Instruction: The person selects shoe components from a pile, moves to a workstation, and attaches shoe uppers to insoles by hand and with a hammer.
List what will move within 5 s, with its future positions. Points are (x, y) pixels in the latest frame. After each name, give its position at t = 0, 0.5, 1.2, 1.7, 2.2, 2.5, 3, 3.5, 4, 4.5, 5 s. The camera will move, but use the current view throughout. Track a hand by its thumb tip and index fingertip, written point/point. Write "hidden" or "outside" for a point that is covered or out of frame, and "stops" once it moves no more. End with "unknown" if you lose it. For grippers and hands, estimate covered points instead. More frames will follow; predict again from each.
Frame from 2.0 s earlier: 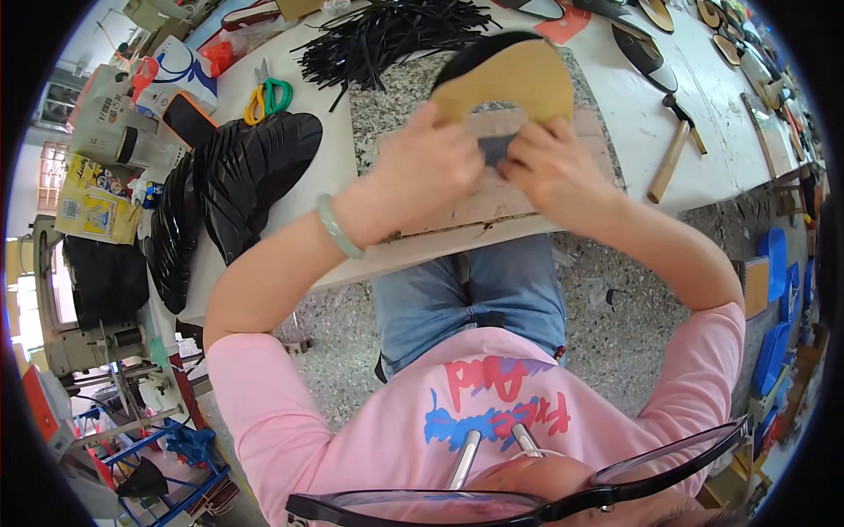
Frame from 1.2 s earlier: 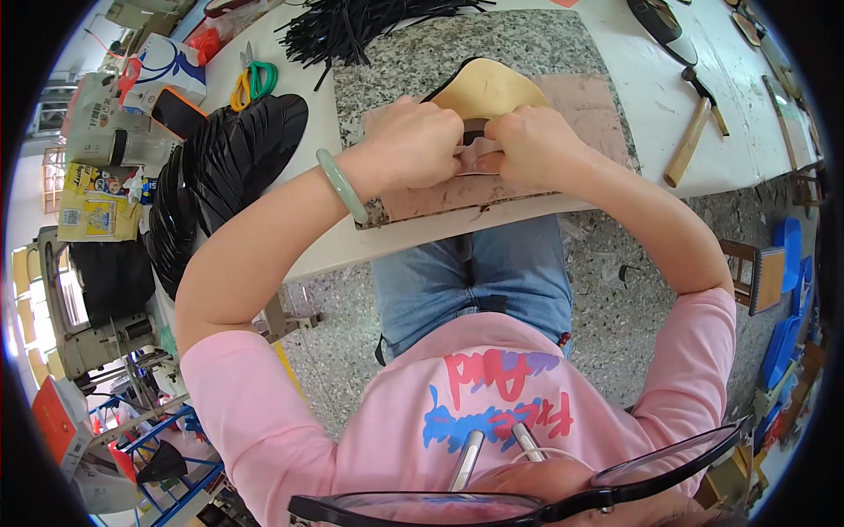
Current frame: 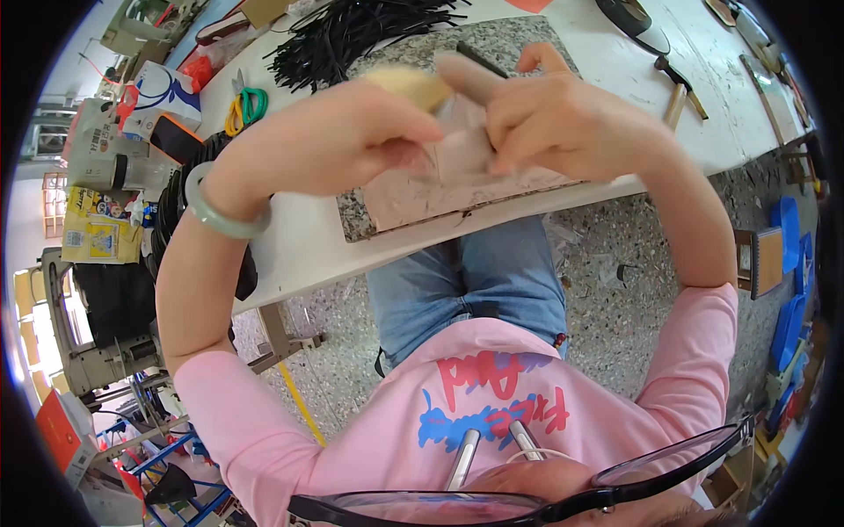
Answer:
black patent shoe upper with beige lining: (448, 108) (433, 106) (407, 111) (392, 128) (375, 137) (367, 145) (356, 165) (405, 99) (438, 136) (441, 153) (444, 165)
left hand: (414, 167)/(428, 155) (437, 163)/(419, 160) (406, 168)/(403, 164) (390, 166)/(383, 164) (374, 179)/(373, 171) (367, 174)/(354, 166) (365, 190)/(363, 184) (275, 92)/(277, 82) (415, 156)/(402, 140) (402, 164)/(394, 159) (416, 173)/(419, 127)
right hand: (522, 169)/(511, 170) (499, 183)/(494, 176) (464, 178)/(457, 172) (453, 180)/(435, 173) (436, 187)/(434, 183) (422, 186)/(421, 182) (410, 197)/(396, 177) (447, 117)/(434, 123) (464, 145)/(453, 143) (493, 151)/(491, 142) (475, 158)/(473, 143)

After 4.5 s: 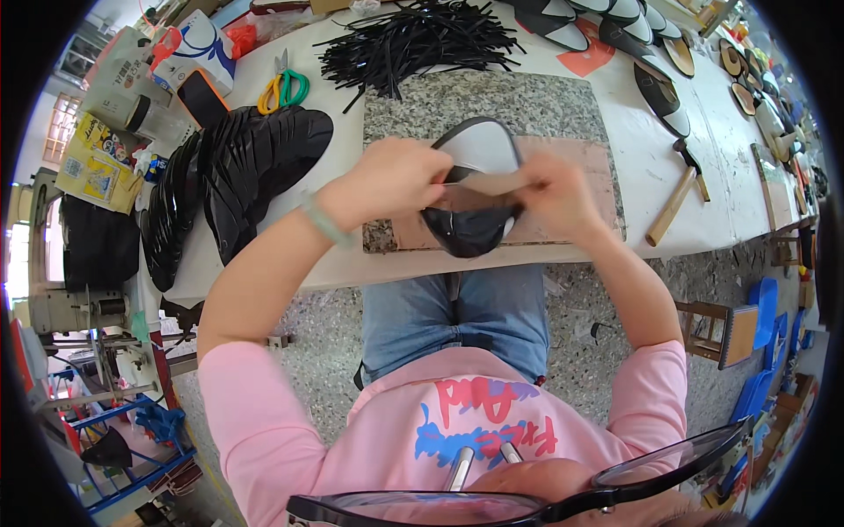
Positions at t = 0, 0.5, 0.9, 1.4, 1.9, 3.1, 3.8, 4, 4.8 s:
black patent shoe upper with beige lining: (472, 187) (474, 199) (479, 206) (485, 211) (491, 219) (489, 216) (484, 220) (485, 216) (475, 209)
left hand: (435, 189)/(428, 182) (445, 201)/(460, 158) (450, 210)/(454, 171) (472, 186)/(457, 170) (476, 205)/(475, 190) (486, 196)/(471, 196) (468, 191)/(448, 179) (458, 209)/(441, 194) (464, 197)/(473, 181)
right hand: (518, 196)/(519, 188) (503, 200)/(504, 185) (521, 173)/(525, 171) (506, 214)/(518, 183) (518, 184)/(524, 187) (514, 200)/(531, 187) (514, 228)/(492, 195) (509, 195)/(493, 156) (502, 202)/(502, 193)

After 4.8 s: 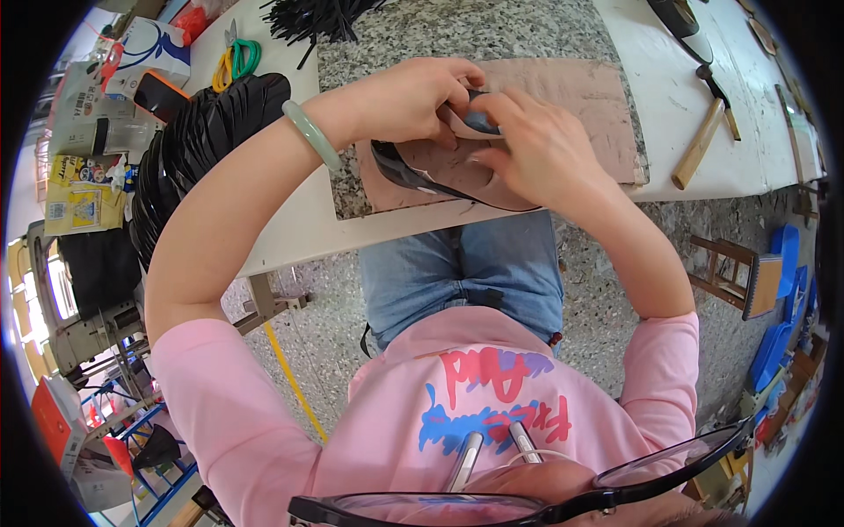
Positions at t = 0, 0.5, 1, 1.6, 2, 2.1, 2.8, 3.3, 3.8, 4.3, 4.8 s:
black patent shoe upper with beige lining: (462, 152) (452, 144) (459, 155) (463, 156) (461, 157) (458, 155) (465, 155) (455, 170) (455, 162) (459, 166) (456, 172)
left hand: (448, 138)/(456, 118) (420, 142)/(444, 114) (422, 147)/(423, 137) (436, 154)/(426, 136) (431, 144)/(417, 148) (430, 141)/(414, 146) (434, 137)/(407, 132) (430, 128)/(408, 135) (429, 114)/(416, 86) (405, 141)/(390, 120) (411, 139)/(403, 119)
right hand: (495, 140)/(493, 129) (477, 135)/(478, 118) (466, 143)/(462, 128) (476, 139)/(471, 117) (475, 132)/(473, 122) (476, 133)/(476, 126) (483, 112)/(483, 84) (462, 152)/(452, 142) (448, 134)/(450, 123) (446, 133)/(444, 121) (456, 139)/(446, 126)

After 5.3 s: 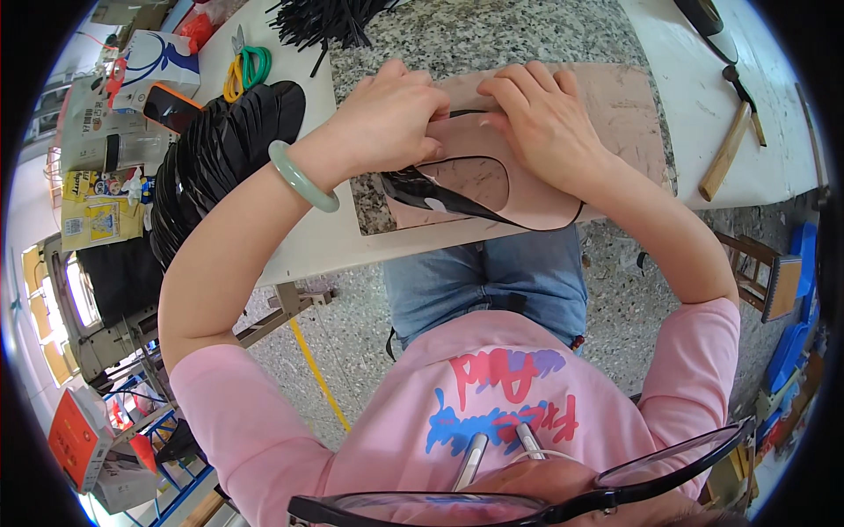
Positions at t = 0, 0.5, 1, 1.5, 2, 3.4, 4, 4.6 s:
black patent shoe upper with beige lining: (481, 171) (478, 178) (477, 180) (484, 125) (494, 113) (439, 199) (445, 116) (442, 109)
left hand: (433, 149)/(429, 120) (426, 141)/(430, 122) (398, 191)/(422, 134) (397, 103)/(414, 65) (399, 87)/(410, 56) (371, 154)/(407, 140) (418, 145)/(432, 148) (412, 149)/(425, 174)
right hand: (493, 121)/(492, 95) (483, 189)/(456, 162) (472, 184)/(444, 154) (475, 165)/(467, 124) (470, 162)/(453, 123) (455, 146)/(386, 134) (476, 134)/(465, 141) (475, 139)/(448, 136)

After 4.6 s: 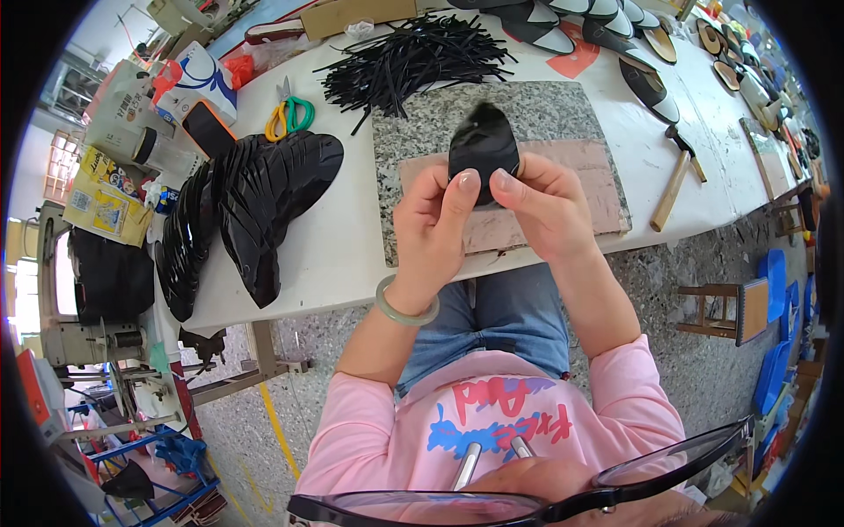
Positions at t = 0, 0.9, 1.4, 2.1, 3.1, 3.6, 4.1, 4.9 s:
black patent shoe upper with beige lining: (483, 155) (456, 184) (469, 184) (473, 187) (516, 159) (530, 147) (537, 151) (541, 178)
left hand: (465, 176)/(469, 196) (437, 163)/(454, 167) (467, 164)/(477, 169) (470, 172)/(477, 176) (506, 204)/(504, 192) (514, 190)/(511, 187) (499, 178)/(500, 158) (506, 172)/(500, 143)
right hand: (500, 175)/(481, 175) (482, 203)/(476, 194) (512, 210)/(498, 207) (515, 204)/(500, 208) (533, 176)/(521, 191) (541, 189)/(522, 182) (528, 192)/(533, 186) (515, 304)/(498, 244)

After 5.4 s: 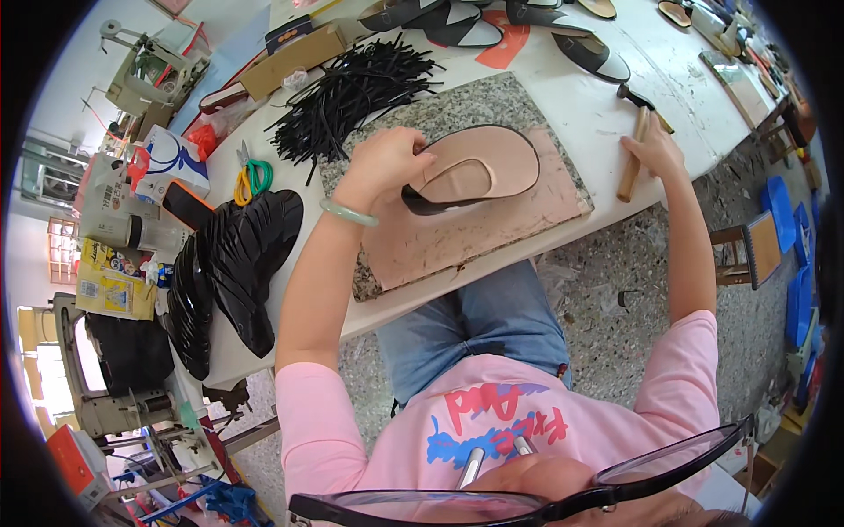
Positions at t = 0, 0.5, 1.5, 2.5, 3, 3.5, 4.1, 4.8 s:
black patent shoe upper with beige lining: (471, 169) (473, 168) (484, 177) (364, 216) (351, 242) (339, 253) (240, 327) (234, 317)
wooden-handled hammer: (637, 142) (527, 132) (533, 185) (417, 223) (374, 250) (358, 233) (497, 169) (590, 146)
left hand: (437, 155)/(425, 151) (456, 145)/(456, 136) (468, 149)/(473, 134) (370, 262)/(345, 251) (369, 273)/(335, 263) (324, 286)/(312, 283) (242, 330)/(217, 317) (237, 315)/(212, 312)
right hand: (631, 141)/(654, 112) (567, 170)/(556, 129) (573, 222)/(557, 186) (496, 232)/(457, 202) (460, 247)/(420, 225) (446, 240)/(414, 210) (533, 197)/(529, 160) (608, 172)/(609, 151)

